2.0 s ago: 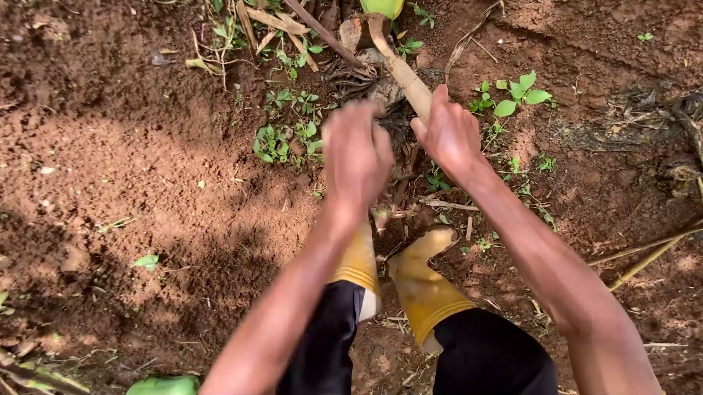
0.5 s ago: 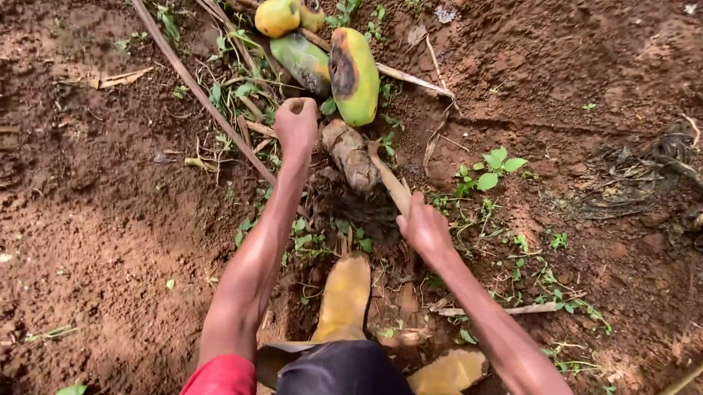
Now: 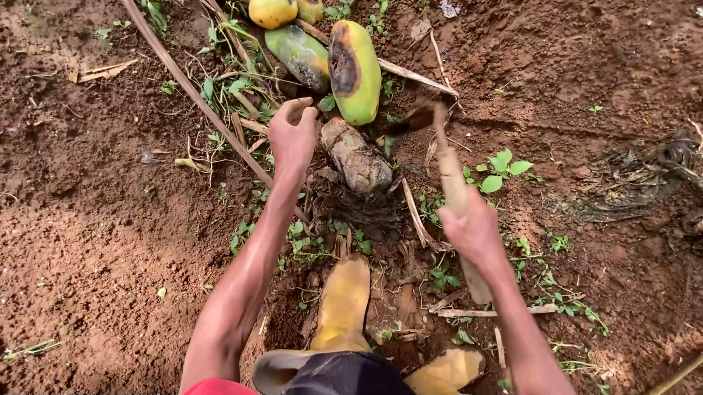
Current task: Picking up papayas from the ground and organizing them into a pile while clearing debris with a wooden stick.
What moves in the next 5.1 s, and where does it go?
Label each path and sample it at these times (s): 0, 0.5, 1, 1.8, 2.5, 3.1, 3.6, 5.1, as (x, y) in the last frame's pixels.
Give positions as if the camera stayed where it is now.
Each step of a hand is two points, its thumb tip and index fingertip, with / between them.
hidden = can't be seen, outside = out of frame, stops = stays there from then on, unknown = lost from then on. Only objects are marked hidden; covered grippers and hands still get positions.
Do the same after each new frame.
wooden-handled hand hoe: (450, 176) (401, 199) (405, 202) (409, 201) (409, 201) (417, 210) (475, 235) outside
large yellow-green papaya with a dark patch: (354, 71) (354, 71) (354, 71) (359, 64) (323, 155) (336, 161) (408, 155) outside
rotten brown-grey papaya: (356, 156) (356, 156) (356, 156) (356, 156) (359, 156) (364, 156) (428, 156) outside
left hand: (311, 113)/(310, 102) (295, 95)/(298, 90) (347, 104)/(322, 104) (385, 86)/(325, 92) (340, 166)/(308, 178) (357, 171)/(302, 173) (414, 175)/(354, 161) outside
right hand: (442, 214)/(449, 205) (401, 232)/(409, 213) (408, 222)/(409, 219) (405, 222)/(404, 220) (401, 213)/(407, 202) (405, 220)/(401, 215) (461, 244)/(454, 240) outside

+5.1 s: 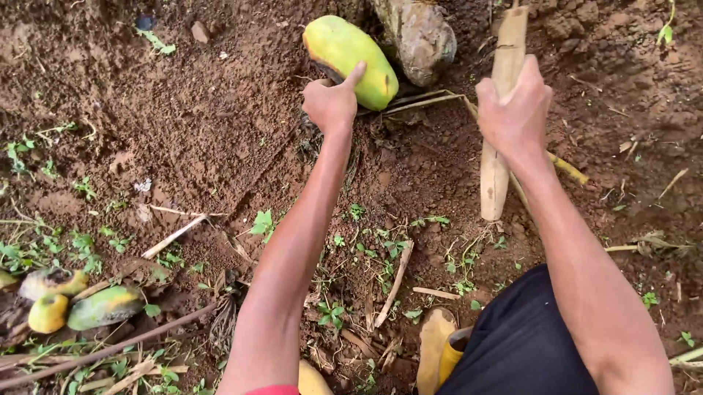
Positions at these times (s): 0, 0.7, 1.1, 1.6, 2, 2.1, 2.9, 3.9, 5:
wooden-handled hand hoe: (507, 60) (450, 77) (442, 84) (488, 66) (483, 77) (464, 80) (473, 68) (436, 98) (247, 254)
large yellow-green papaya with a dark patch: (349, 60) (336, 73) (330, 77) stops
rotten brown-grey papaya: (415, 31) (408, 46) (415, 38) (414, 38) (414, 38) (414, 38) (380, 47) (379, 58) hidden
left hand: (363, 66)/(349, 83) (355, 77)/(328, 97) (362, 66)/(326, 102) (366, 70)/(314, 101) (365, 71)/(323, 101) (365, 70)/(325, 102) (373, 69)/(297, 106) (328, 136)/(306, 113) (195, 332)/(174, 318)
right hand: (490, 83)/(500, 78) (442, 100)/(455, 105) (432, 107)/(448, 109) (476, 91)/(485, 86) (474, 98)/(485, 95) (458, 105)/(470, 98) (461, 94)/(473, 95) (439, 133)/(444, 124) (236, 264)/(253, 263)

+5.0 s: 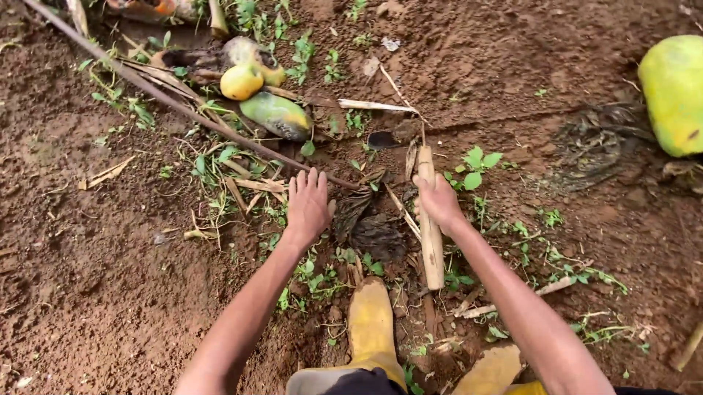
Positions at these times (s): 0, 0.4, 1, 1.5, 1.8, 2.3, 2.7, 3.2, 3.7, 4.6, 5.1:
wooden-handled hand hoe: (426, 178) (422, 169) (321, 87) (290, 85) (314, 119) (349, 95) (337, 121) (331, 127) (324, 125) (380, 149) (449, 151)
small yellow-orange papaya: (241, 81) (241, 81) (241, 81) (248, 93) (268, 118) (278, 110) (254, 118) (275, 152) (273, 152) (259, 149) (290, 98)
green papaya with grey mould: (277, 115) (277, 115) (277, 115) (277, 115) (277, 115) (277, 115) (277, 115) (277, 115) (277, 115) (307, 144) (361, 91)
left hand: (334, 201)/(323, 176) (329, 194)/(318, 174) (325, 200)/(318, 199) (312, 154)/(307, 155) (266, 135)/(242, 123) (289, 120)/(249, 109) (248, 111)/(240, 124) (264, 146)/(266, 161) (266, 145)/(266, 161) (253, 142)/(257, 158) (279, 87)/(288, 100)
right hand: (415, 179)/(420, 188) (406, 178)/(415, 179) (316, 103)/(323, 93) (292, 104)/(292, 82) (316, 142)/(320, 131) (338, 116)/(345, 110) (333, 143)/(340, 134) (326, 145)/(330, 134) (322, 147)/(329, 136) (371, 165)/(378, 156) (443, 166)/(440, 164)

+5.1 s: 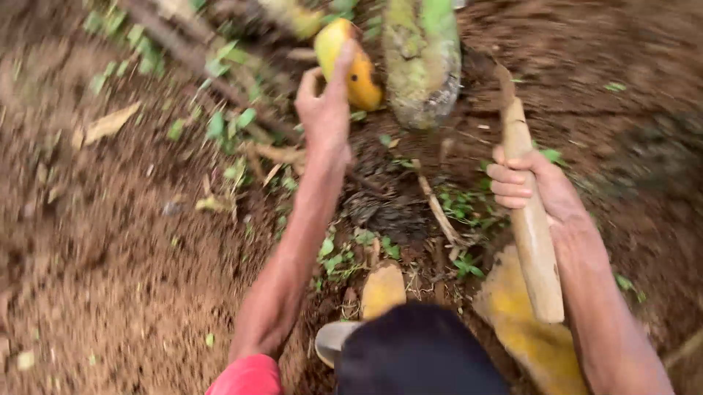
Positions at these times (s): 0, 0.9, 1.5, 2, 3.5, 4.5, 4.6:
wooden-handled hand hoe: (518, 148) outside outside outside outside outside outside
small yellow-orange papaya: (348, 64) outside outside outside outside stops
green papaya with grey mould: (422, 60) outside outside outside stops
left hand: (344, 49)/(338, 62) outside outside outside (616, 168)/(588, 129) (636, 200)/(637, 169) (628, 202)/(631, 172)
right hand: (508, 165)/(504, 161) outside outside outside outside outside outside

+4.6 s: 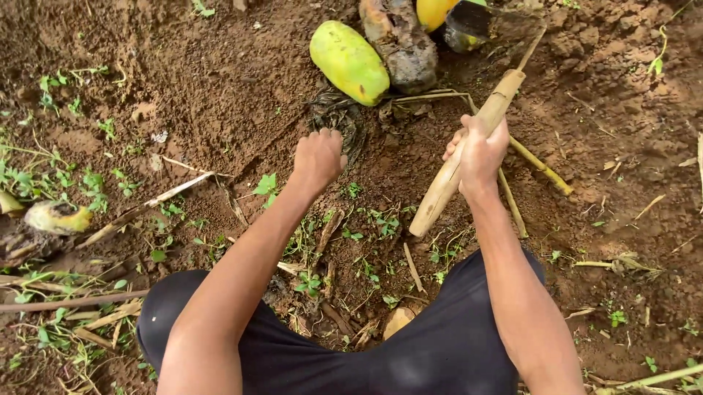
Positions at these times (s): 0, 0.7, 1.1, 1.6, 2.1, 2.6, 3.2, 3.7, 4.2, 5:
wooden-handled hand hoe: (494, 108) (460, 115) (491, 110) (505, 84) (468, 100) (449, 109) (468, 106) (477, 121) (296, 150) (149, 205)
green papaya with grey mould: (468, 22) (468, 22) (470, 3) outside outside outside outside outside outside hidden
left hand: (345, 161)/(332, 142) (348, 75)/(322, 82) (356, 78)/(330, 80) (355, 77)/(328, 81) (365, 70)/(331, 67) (359, 66)/(332, 63) (357, 124)/(345, 105) (398, 198)/(384, 177) (158, 188)/(150, 161) (78, 287)/(88, 281)
right hand: (467, 119)/(470, 111) (445, 132)/(451, 128) (473, 124)/(481, 117) (480, 98)/(486, 97) (453, 115)/(455, 112) (439, 124)/(459, 111) (449, 119)/(450, 120) (459, 127)/(454, 123) (286, 174)/(294, 174) (147, 225)/(167, 209)

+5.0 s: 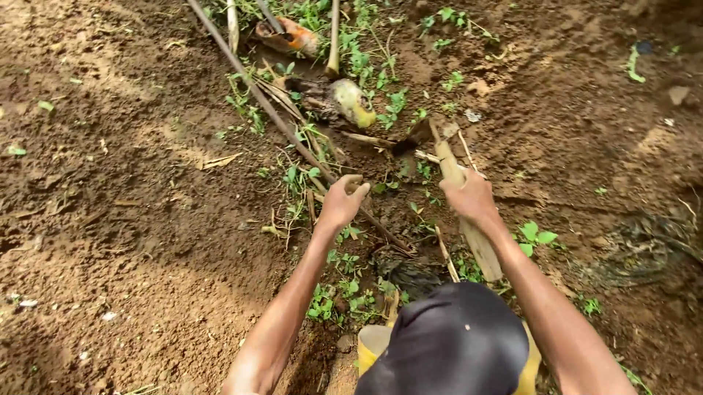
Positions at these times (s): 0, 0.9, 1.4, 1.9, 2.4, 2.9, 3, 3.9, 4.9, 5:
wooden-handled hand hoe: (450, 170) (325, 51) (324, 69) (339, 84) (348, 68) (384, 93) (380, 91) (383, 118) (391, 124) (394, 125)
blackened rotten papaya with yellow specks: (315, 99) (315, 99) (315, 99) (315, 99) (314, 93) (336, 111) stops
left hand: (371, 184)/(362, 179) (332, 173)/(328, 165) (346, 175)/(328, 161) (346, 176)/(330, 168) (343, 176)/(324, 168) (321, 164)/(315, 156) (325, 166)/(321, 157) (345, 189)/(343, 176) (341, 194)/(338, 181) (342, 195)/(338, 183)
right hand: (439, 184)/(451, 181) (319, 66)/(332, 57) (329, 95)/(339, 84) (339, 100)/(346, 97) (349, 91)/(357, 82) (398, 111)/(403, 101) (395, 106)/(399, 97) (397, 141)/(399, 128) (404, 143)/(406, 132) (406, 143)/(408, 132)

